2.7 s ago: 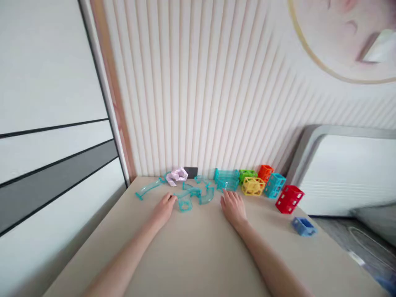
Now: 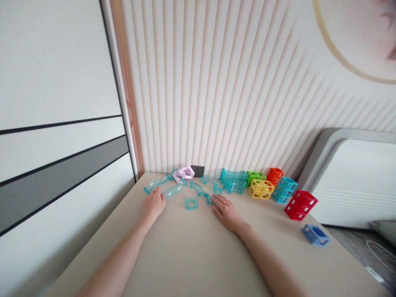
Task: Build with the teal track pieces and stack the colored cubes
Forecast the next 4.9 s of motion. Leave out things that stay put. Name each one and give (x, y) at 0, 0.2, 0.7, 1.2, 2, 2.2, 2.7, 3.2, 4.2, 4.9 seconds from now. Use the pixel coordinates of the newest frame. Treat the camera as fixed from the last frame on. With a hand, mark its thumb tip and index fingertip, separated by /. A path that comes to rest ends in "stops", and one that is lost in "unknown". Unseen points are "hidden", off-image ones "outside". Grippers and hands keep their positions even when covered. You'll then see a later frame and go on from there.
teal S-shaped track piece: (158, 182) (158, 182) (158, 182) (161, 184) (178, 185) (190, 187) (203, 198) (197, 195) (207, 201) (209, 203)
teal S-shaped track piece: (174, 190) (174, 189) (173, 191) (171, 190) (179, 188) (192, 191) (210, 203) (214, 207) stops
left hand: (160, 194)/(162, 193) (161, 193)/(162, 194) (168, 194)/(164, 184) (166, 195)/(163, 192) (176, 192)/(174, 190) (186, 197)/(188, 196) (199, 210)/(205, 206) (196, 203)/(192, 199) (203, 221)/(207, 209) (208, 233)/(209, 214)

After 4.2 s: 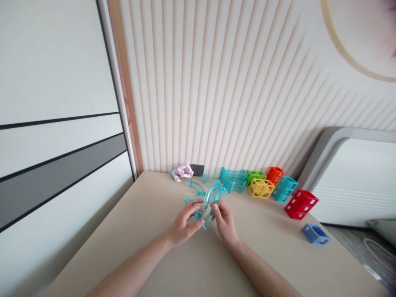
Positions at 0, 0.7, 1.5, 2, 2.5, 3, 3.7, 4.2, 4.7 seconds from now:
teal S-shaped track piece: (207, 200) (209, 203) (208, 209) (209, 208) (210, 207) (211, 208) (210, 199) (211, 193) (210, 196)
left hand: (203, 221)/(207, 209) (208, 233)/(209, 213) (207, 231)/(204, 223) (205, 227)/(204, 224) (206, 226)/(207, 219) (206, 227)/(205, 226) (206, 230)/(206, 218) (201, 214)/(197, 196) (195, 204)/(194, 193)
right hand: (214, 204)/(211, 209) (218, 202)/(214, 209) (215, 203)/(212, 210) (216, 201)/(214, 209) (215, 201)/(213, 206) (213, 201)/(211, 209) (219, 199)/(217, 202) (217, 205)/(223, 192) (229, 196)/(224, 189)

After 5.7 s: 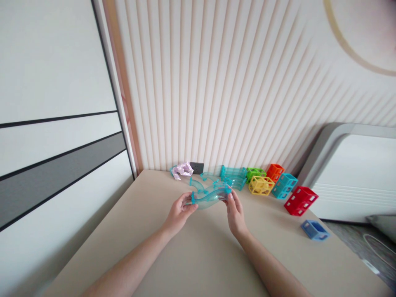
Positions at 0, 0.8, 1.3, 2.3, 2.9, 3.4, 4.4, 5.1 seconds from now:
teal S-shaped track piece: (210, 195) (209, 202) (225, 194) (205, 206) (168, 182) (174, 189) (170, 186) (168, 186)
teal S-shaped track piece: (211, 199) (209, 205) (226, 198) (205, 209) (170, 186) (174, 192) (171, 188) (169, 189)
teal curved track piece: (199, 184) (199, 184) (199, 184) (199, 184) (199, 184) (198, 192) (197, 207) (198, 207)
teal square frame piece: (190, 200) (190, 200) (190, 200) (190, 200) (190, 200) (190, 200) (190, 200) (187, 219)
left hand: (197, 204)/(194, 195) (200, 209)/(196, 198) (197, 207)/(201, 203) (199, 214)/(200, 198) (164, 185)/(163, 186) (170, 189)/(169, 191) (163, 190)/(164, 190) (197, 222)/(202, 206)
right hand: (229, 194)/(225, 186) (213, 207)/(209, 203) (233, 195)/(229, 193) (213, 213)/(205, 211) (205, 205)/(200, 193) (208, 206)/(203, 194) (206, 215)/(204, 212) (206, 215)/(204, 212)

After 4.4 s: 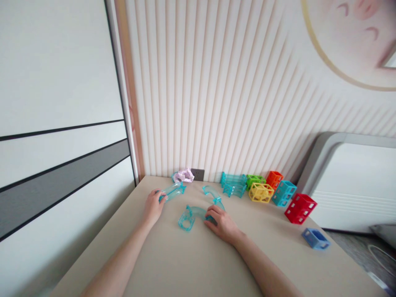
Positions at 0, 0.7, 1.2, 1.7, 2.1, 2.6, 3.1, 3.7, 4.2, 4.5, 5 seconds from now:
teal curved track piece: (199, 212) (199, 212) (199, 210) (199, 218) (201, 221) stops
teal curved track piece: (211, 191) (211, 191) (211, 191) (207, 196) (204, 204) (204, 205) (203, 210) (203, 210) (207, 204) (208, 204) (204, 210)
teal square frame piece: (186, 222) (189, 224) (180, 213) (178, 211) (174, 208) stops
left hand: (165, 195)/(165, 195) (198, 228)/(202, 212) (185, 212)/(191, 200) (194, 221)/(197, 215) (196, 228)/(199, 219) (197, 231)/(200, 221) (196, 232)/(200, 220) (195, 230)/(200, 219) (195, 228)/(200, 219) (195, 224)/(201, 206) (193, 215)/(195, 199)
right hand: (207, 221)/(205, 219) (207, 221)/(205, 218) (209, 219)/(207, 216) (208, 217)/(205, 214) (213, 207)/(211, 202) (211, 212)/(208, 206) (212, 213)/(209, 206) (209, 218)/(207, 207) (214, 213)/(207, 204) (216, 209)/(208, 205) (209, 223)/(203, 223)

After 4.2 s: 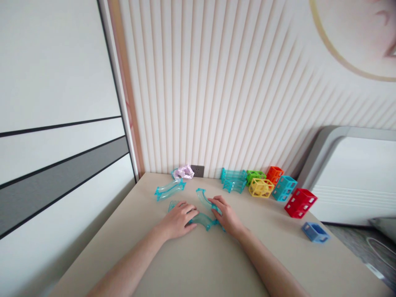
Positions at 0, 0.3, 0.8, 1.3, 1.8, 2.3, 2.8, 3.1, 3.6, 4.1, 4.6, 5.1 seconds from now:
teal curved track piece: (202, 219) (202, 217) (201, 219) (201, 218) (202, 217) (202, 216) (201, 215) stops
teal curved track piece: (205, 201) (207, 201) (203, 206) (201, 212) (202, 214) (202, 212) (201, 212) (201, 212) (200, 210) (198, 207) (198, 208) (199, 210)
teal curved track piece: (219, 219) (219, 219) (219, 219) (219, 219) (222, 216) (224, 217) (224, 208) (224, 212) (222, 212) (221, 208) (221, 204) (217, 205)
left hand: (195, 225)/(200, 215) (196, 220)/(200, 203) (193, 212)/(195, 197) (194, 216)/(199, 209) (194, 221)/(198, 209) (192, 219)/(197, 209) (191, 217)/(197, 208) (192, 218)/(198, 208) (190, 214)/(192, 201) (189, 212)/(191, 200) (189, 214)/(192, 206) (191, 215)/(194, 206)
right hand: (214, 209)/(207, 200) (216, 206)/(208, 201) (209, 220)/(203, 220) (213, 224)/(203, 216) (219, 207)/(214, 202) (223, 207)/(220, 203) (228, 198)/(225, 196) (229, 201)/(225, 199) (217, 218)/(214, 209) (219, 212)/(216, 206) (220, 209)/(214, 203) (221, 211)/(212, 207)

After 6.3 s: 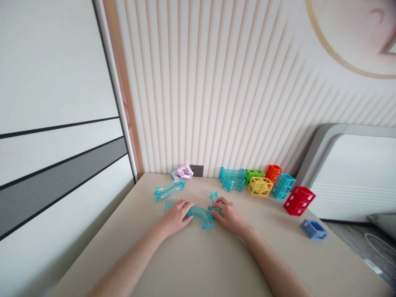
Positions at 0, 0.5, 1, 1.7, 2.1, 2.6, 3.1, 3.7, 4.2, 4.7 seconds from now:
teal curved track piece: (214, 202) (213, 203) (212, 200) (210, 194) (203, 198) (201, 202) (200, 202) (200, 202) (196, 195) (196, 195)
left hand: (190, 216)/(195, 207) (193, 219)/(196, 211) (193, 217)/(195, 208) (193, 217)/(193, 202) (193, 214)/(190, 188) (194, 211)/(190, 188) (193, 211)/(191, 190) (192, 209)/(191, 191) (193, 212)/(192, 204) (193, 214)/(191, 203)
right hand: (212, 211)/(211, 209) (211, 212)/(209, 214) (217, 208)/(216, 205) (216, 204)/(218, 202) (213, 208)/(214, 205) (208, 214)/(207, 200) (208, 214)/(209, 196) (209, 210)/(210, 198) (208, 211)/(208, 205) (207, 213)/(207, 206)

